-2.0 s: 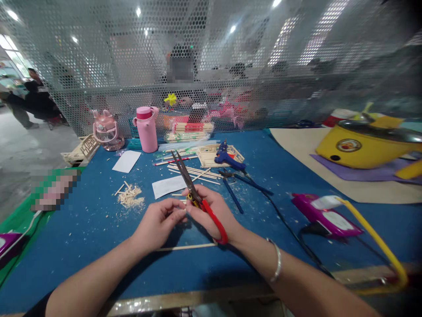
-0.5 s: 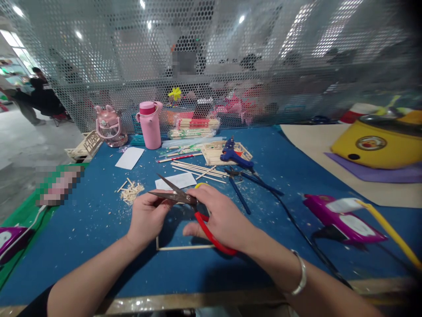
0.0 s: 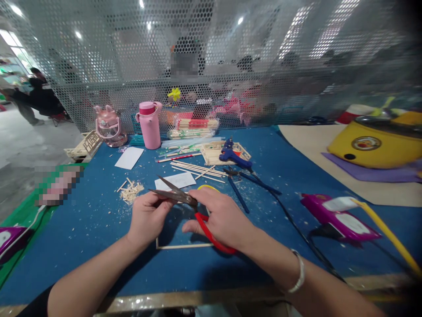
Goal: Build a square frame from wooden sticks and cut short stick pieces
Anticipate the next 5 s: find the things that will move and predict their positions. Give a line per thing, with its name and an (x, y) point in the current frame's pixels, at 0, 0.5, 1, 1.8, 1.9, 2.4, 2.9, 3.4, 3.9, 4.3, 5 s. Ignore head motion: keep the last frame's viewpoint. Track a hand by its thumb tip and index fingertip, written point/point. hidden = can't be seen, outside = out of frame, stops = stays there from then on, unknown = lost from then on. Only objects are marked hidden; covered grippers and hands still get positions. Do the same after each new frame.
scissors with red and yellow handles: (192, 203) (192, 200) (191, 201) (191, 195) (193, 198) (197, 212) (197, 211) (197, 212) (197, 214) (206, 204) (195, 210)
left hand: (174, 198)/(178, 197) (173, 198)/(177, 197) (171, 199)/(177, 196) (176, 197)/(180, 195) (179, 201)/(182, 198) (174, 212)/(178, 208) (177, 213)/(181, 210) (175, 216)/(181, 210) (175, 214)/(180, 211) (179, 208)/(181, 205) (176, 211)/(176, 206)
right hand: (180, 232)/(185, 202) (181, 242)/(185, 199) (180, 243)/(184, 200) (183, 235)/(183, 192) (185, 239)/(184, 194) (193, 262)/(187, 204) (193, 262)/(187, 204) (194, 262)/(186, 203) (192, 261)/(188, 207) (196, 245)/(189, 199) (187, 257)/(186, 205)

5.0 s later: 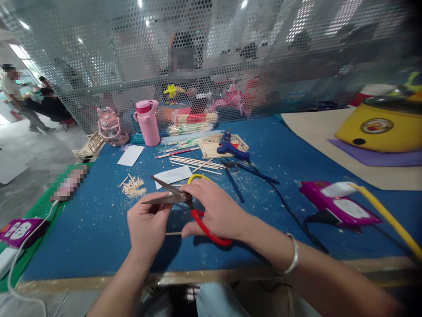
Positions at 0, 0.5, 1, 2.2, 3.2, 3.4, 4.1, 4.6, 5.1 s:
scissors with red and yellow handles: (187, 198) (186, 201) (185, 202) (207, 171) (199, 185) (195, 187) (191, 188) stops
left hand: (170, 200)/(170, 195) (171, 199)/(168, 199) (170, 199)/(167, 198) (174, 183)/(176, 185) (185, 185)/(185, 186) (179, 180)/(178, 188) (175, 188)/(179, 185) stops
right hand: (178, 238)/(179, 195) (178, 245)/(177, 199) (176, 244)/(175, 200) (199, 176)/(199, 165) (189, 193)/(187, 183) (184, 205)/(186, 185) (182, 213)/(184, 184) (181, 220)/(183, 184) (181, 226)/(183, 185)

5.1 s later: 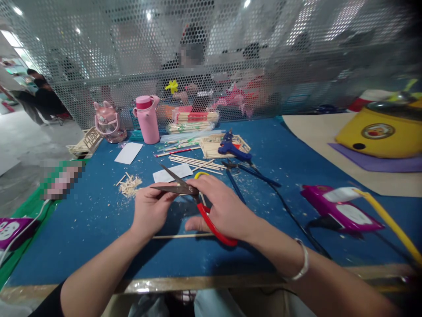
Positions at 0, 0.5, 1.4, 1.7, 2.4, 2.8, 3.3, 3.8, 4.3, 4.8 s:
scissors with red and yellow handles: (194, 192) (194, 193) (194, 191) (194, 193) (194, 194) (196, 196) (197, 197) (204, 181) (204, 186) (203, 187)
left hand: (178, 190)/(182, 187) (175, 191)/(181, 187) (172, 190)/(178, 186) (175, 191)/(181, 190) (175, 194)/(181, 192) (175, 192)/(179, 190) (177, 191)/(179, 190) (189, 198)/(185, 185) (174, 185)/(180, 184) (176, 188)/(180, 183)
right hand: (182, 230)/(184, 186) (182, 229)/(185, 189) (184, 230)/(186, 185) (183, 232)/(185, 186) (184, 235)/(185, 189) (183, 229)/(186, 191) (182, 216)/(188, 195) (187, 196)/(190, 185) (185, 200)/(190, 186) (186, 203)/(188, 180)

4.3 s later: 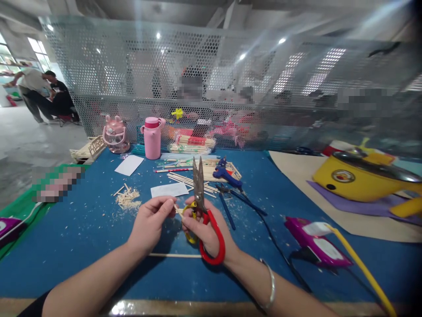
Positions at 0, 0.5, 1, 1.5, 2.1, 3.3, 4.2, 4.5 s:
scissors with red and yellow handles: (200, 205) (199, 207) (190, 211) (189, 212) (187, 214) (189, 214) (189, 212) (192, 213)
short wooden stick piece: (179, 210) (172, 200) (167, 206) hidden hidden hidden hidden hidden
left hand: (174, 201)/(178, 201) (175, 204)/(179, 200) (169, 205)/(177, 205) (168, 205)/(175, 204) (167, 205)/(175, 205) (168, 206)/(175, 206) (171, 209)/(178, 208) (172, 208)/(181, 208)
right hand: (183, 217)/(187, 204) (183, 220)/(186, 198) (177, 236)/(181, 202) (175, 236)/(180, 204) (173, 236)/(180, 206) (174, 239)/(178, 211) (175, 232)/(182, 207) (179, 237)/(181, 209)

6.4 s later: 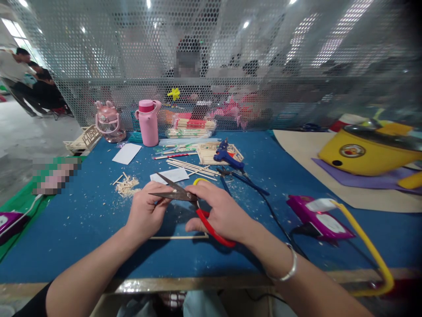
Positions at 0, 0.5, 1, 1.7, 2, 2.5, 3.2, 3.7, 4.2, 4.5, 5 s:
scissors with red and yellow handles: (193, 198) (193, 198) (192, 200) (195, 196) (210, 173) (208, 176) (207, 175) (203, 184) (193, 191) stops
short wooden stick piece: hidden hidden hidden (179, 195) (179, 195) hidden hidden (169, 185) (175, 190) (176, 186) (176, 186)
left hand: (168, 194)/(178, 196) (169, 194)/(178, 198) (168, 194)/(178, 197) (170, 188)/(175, 189) (167, 191)/(170, 190) (177, 193)/(177, 193) (177, 186)/(178, 189) (179, 182)/(177, 186) (172, 188)/(179, 186) (172, 192)/(179, 187) (172, 192)/(179, 187)
right hand: (183, 233)/(183, 194) (182, 235)/(182, 193) (181, 234)/(184, 196) (182, 213)/(187, 195) (197, 179)/(200, 171) (197, 182)/(199, 171) (196, 183)/(199, 172) (191, 191)/(193, 179) (182, 216)/(186, 187) (180, 217)/(184, 188) (179, 222)/(184, 190)

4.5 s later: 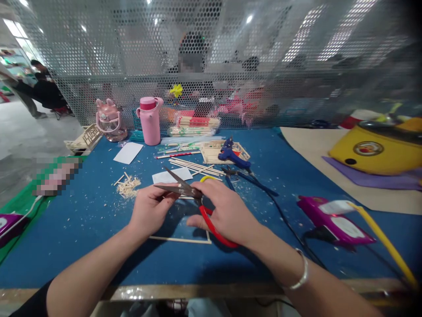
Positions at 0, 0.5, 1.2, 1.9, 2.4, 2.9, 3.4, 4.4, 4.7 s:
right hand: (184, 221)/(188, 190) (184, 227)/(188, 192) (183, 226)/(189, 192) (186, 235)/(189, 190) (185, 236)/(191, 195) (183, 235)/(188, 190) (185, 239)/(187, 193) stops

